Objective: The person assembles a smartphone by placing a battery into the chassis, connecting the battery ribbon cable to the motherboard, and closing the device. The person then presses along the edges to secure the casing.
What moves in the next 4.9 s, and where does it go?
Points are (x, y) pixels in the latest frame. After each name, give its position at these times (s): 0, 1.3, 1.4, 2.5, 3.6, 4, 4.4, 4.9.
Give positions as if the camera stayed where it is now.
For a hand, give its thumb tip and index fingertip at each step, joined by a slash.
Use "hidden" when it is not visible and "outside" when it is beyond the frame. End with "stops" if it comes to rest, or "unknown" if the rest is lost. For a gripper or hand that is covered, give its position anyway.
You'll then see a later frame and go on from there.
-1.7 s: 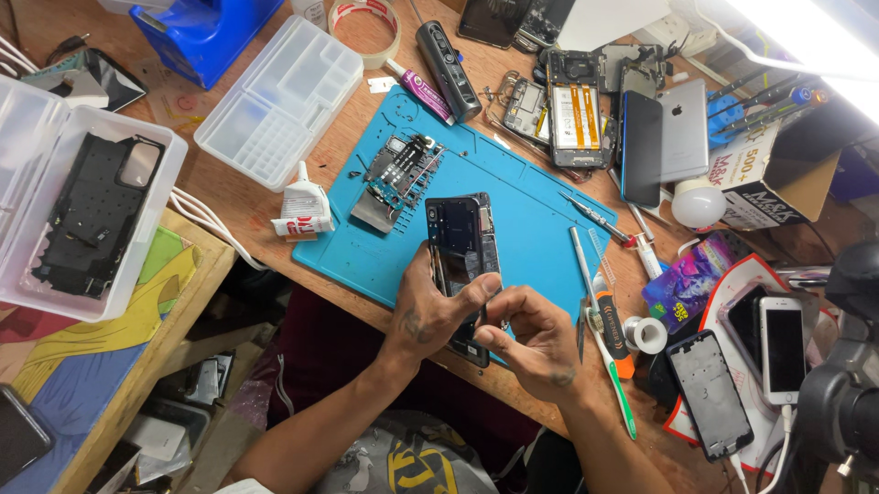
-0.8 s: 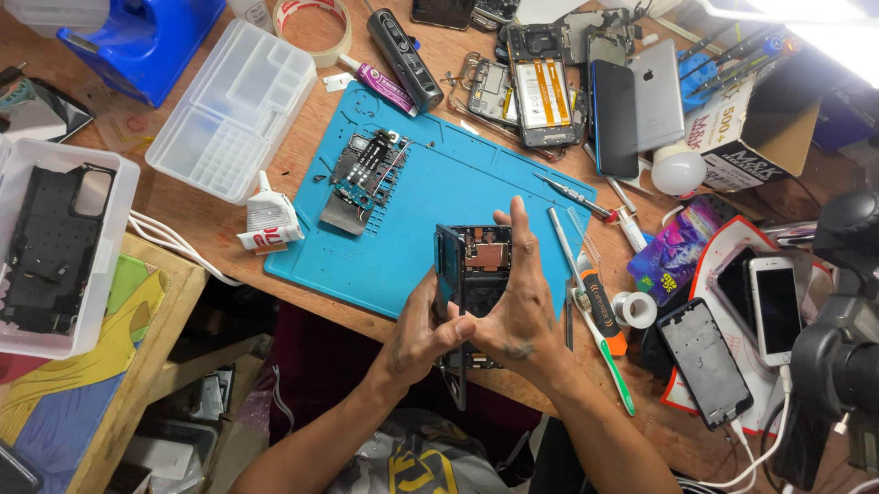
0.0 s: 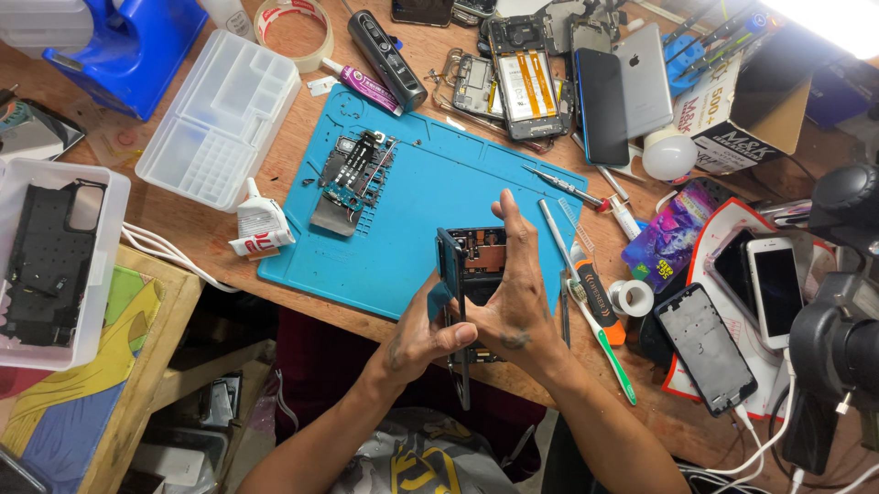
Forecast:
dark see-through phone back cover: (453, 313) (449, 312) (448, 311) (434, 313) (441, 317) (438, 314) (434, 313) (455, 305)
left hand: (462, 336)/(470, 265) (461, 321)/(475, 259) (460, 321)/(474, 260) (442, 328)/(458, 262) (451, 329)/(471, 270) (449, 327)/(469, 269) (445, 325)/(457, 259) (461, 309)/(466, 258)
right hand: (434, 301)/(510, 195) (446, 291)/(446, 276) (446, 292)/(445, 279) (449, 300)/(439, 279) (452, 289)/(448, 284) (454, 289)/(449, 272) (453, 292)/(460, 253) (458, 286)/(501, 203)

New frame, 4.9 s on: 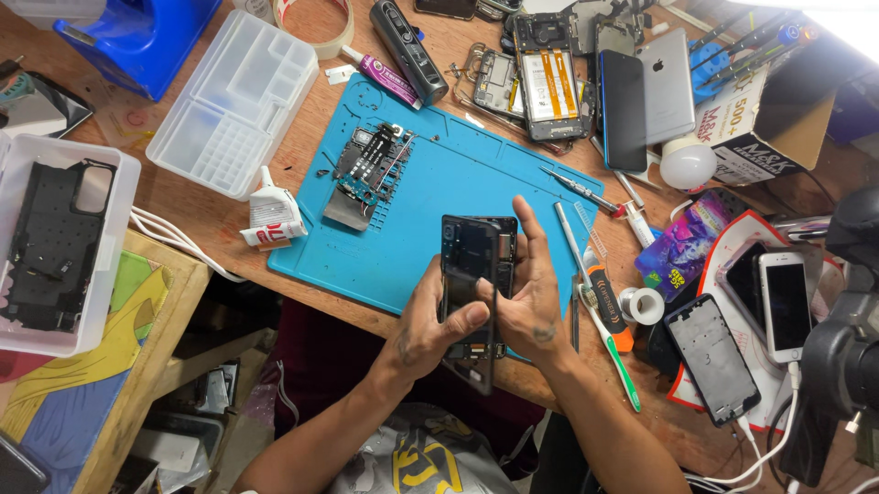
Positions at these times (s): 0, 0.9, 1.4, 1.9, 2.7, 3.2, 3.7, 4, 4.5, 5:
dark see-through phone back cover: (468, 302) (472, 294) (469, 298) (474, 301) (486, 305) (471, 304) (454, 307) (451, 311) stops
left hand: (477, 306)/(481, 255) (442, 267)/(466, 253) (459, 279)/(485, 250) (454, 273)/(486, 278) (459, 271)/(472, 298) (458, 262)/(488, 275) (461, 262)/(481, 290) (463, 267)/(482, 295) (460, 274)/(475, 295) (458, 290)/(460, 277)
right hand: (472, 283)/(518, 201) (453, 288)/(507, 221) (464, 294)/(492, 232) (481, 280)/(517, 209) (483, 278)/(510, 208) (473, 287)/(523, 211) (470, 286)/(493, 230) (488, 277)/(523, 211) (474, 274)/(506, 210) (472, 270)/(504, 210)

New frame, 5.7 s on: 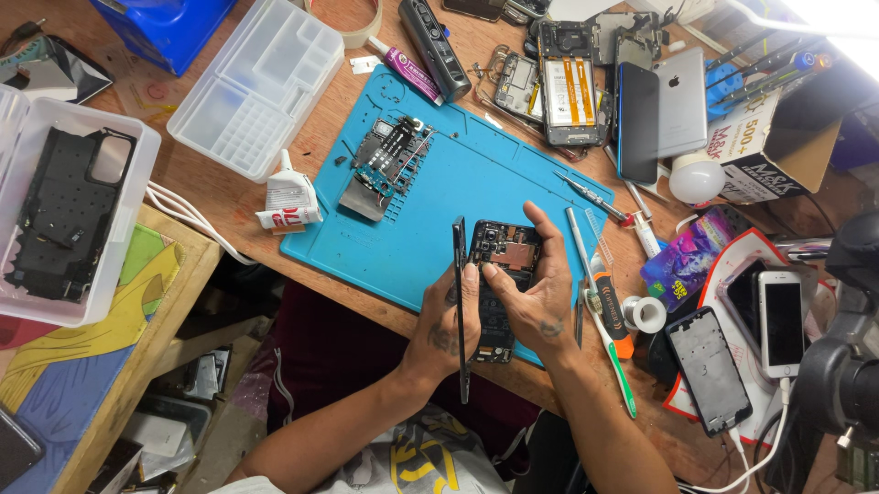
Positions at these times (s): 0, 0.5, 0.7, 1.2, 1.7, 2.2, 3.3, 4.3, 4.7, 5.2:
black smartphone body with exposed motherboard and battery: (499, 292) (498, 293) (499, 293) (501, 293) (503, 295) (502, 294) (493, 288) (484, 274) (483, 265) (474, 256)
dark see-through phone back cover: (461, 309) (465, 310) (469, 310) (472, 310) (474, 312) (475, 311) (457, 307) (451, 296) (444, 279) (457, 271)
left hand: (472, 276)/(485, 291) (476, 288)/(477, 256) (476, 307)/(468, 263) (477, 301)/(487, 277) (475, 298)/(487, 286) (481, 293)/(489, 290) (472, 266)/(485, 280) (468, 259)/(476, 260) (462, 249)/(466, 277) (447, 257)/(448, 254)
right hand: (484, 269)/(524, 207) (486, 268)/(521, 207) (487, 269)/(521, 208) (487, 270)/(520, 211) (488, 271)/(520, 212) (489, 272)/(519, 211) (510, 270)/(528, 203) (498, 327)/(509, 290) (456, 376)/(478, 360) (496, 352)/(505, 348)

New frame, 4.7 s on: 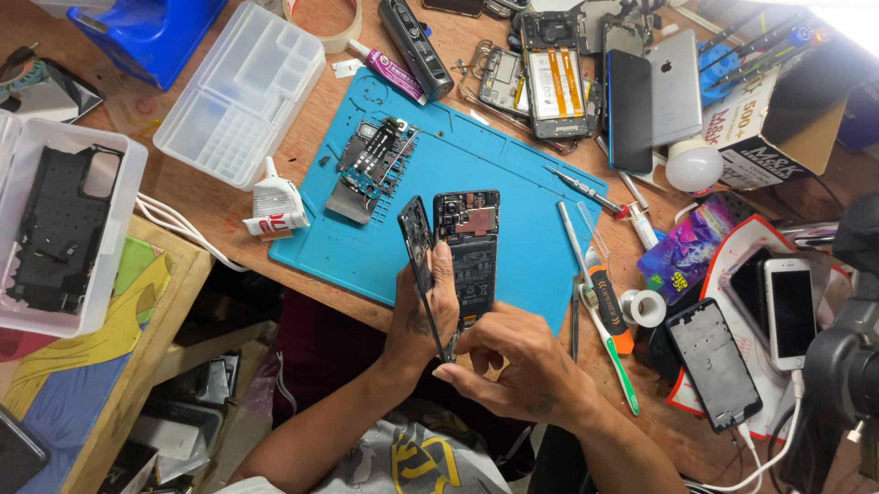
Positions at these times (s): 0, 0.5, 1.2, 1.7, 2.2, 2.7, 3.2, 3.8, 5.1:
black smartphone body with exposed motherboard and battery: (468, 263) (459, 255) (451, 250) (448, 252) (457, 260) (435, 238) (432, 221) (479, 243) (477, 256)
dark see-through phone back cover: (427, 279) (441, 270) (449, 252) (446, 254) (456, 261) (433, 239) (431, 223) (477, 249) (476, 262)
left hand: (446, 248)/(452, 276) (433, 257)/(433, 254) (413, 253)/(438, 238) (410, 243)/(437, 253) (419, 246)/(441, 268) (394, 228)/(424, 242) (394, 231)/(424, 233) (412, 235)/(413, 216) (403, 255)/(412, 242)
right hand: (440, 376)/(461, 359) (481, 350)/(490, 345) (500, 291)/(499, 291) (493, 288)/(497, 284) (504, 263)/(492, 258) (489, 297)/(478, 254) (497, 263)/(484, 245) (543, 264)/(538, 247) (522, 278)/(526, 239)

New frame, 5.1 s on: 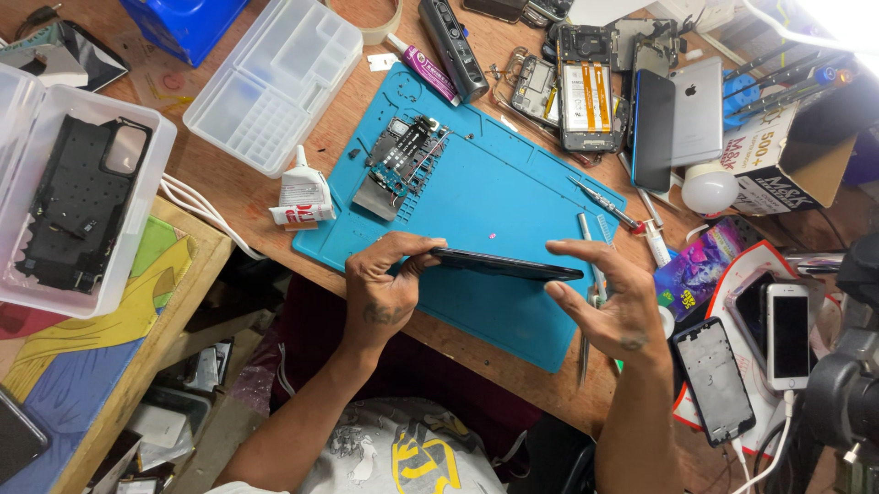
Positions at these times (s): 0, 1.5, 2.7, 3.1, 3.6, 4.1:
black smartphone body with exposed motherboard and battery: (505, 261) (488, 270) (503, 272) (506, 273) (507, 268) (515, 263)
dark see-through phone back cover: (504, 266) (488, 274) (503, 277) (506, 276) (507, 274) (515, 264)
left hand: (429, 254)/(442, 242) (473, 268)/(469, 257) (483, 274)/(473, 266) (483, 275)/(473, 267) (482, 268)/(470, 258) (466, 262)/(459, 210)
right hand: (549, 286)/(556, 248) (477, 277)/(481, 261) (562, 303)/(556, 272) (563, 295)/(558, 275) (550, 293)/(543, 270) (580, 282)/(569, 251)

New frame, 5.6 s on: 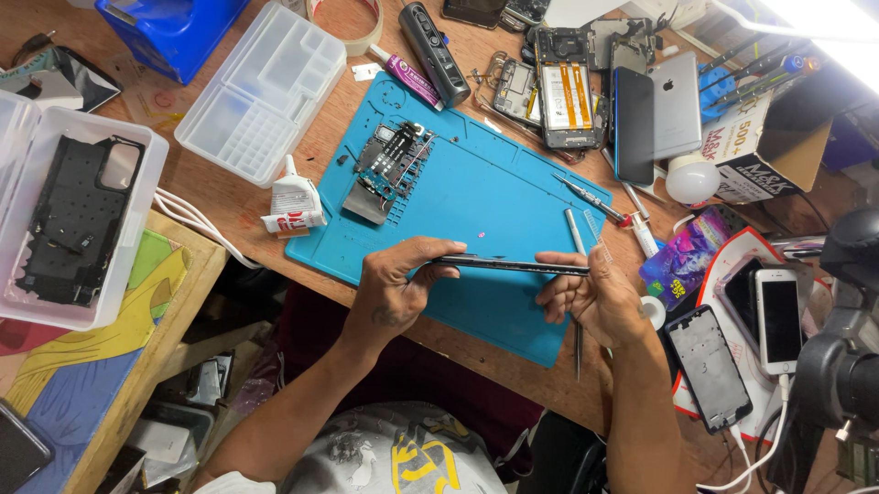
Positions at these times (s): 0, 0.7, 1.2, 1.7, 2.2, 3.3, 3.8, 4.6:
black smartphone body with exposed motherboard and battery: (510, 263) (473, 254) (468, 254) (472, 250) (503, 251) (529, 258) stops
dark see-through phone back cover: (510, 266) (470, 259) (465, 258) (471, 256) (503, 255) (529, 262) stops
left hand: (446, 265)/(463, 246) (435, 263)/(458, 240) (434, 264)/(458, 241) (442, 262)/(453, 230) (473, 260)/(488, 240) (510, 269)/(515, 248) (519, 269)/(522, 251) (523, 273)/(524, 254)
right hand: (603, 246)/(542, 259) (470, 272)/(465, 247) (466, 265)/(455, 252) (478, 258)/(476, 246) (503, 268)/(507, 235) (537, 279)/(556, 241) (530, 272)/(541, 251) (537, 281)/(550, 261)

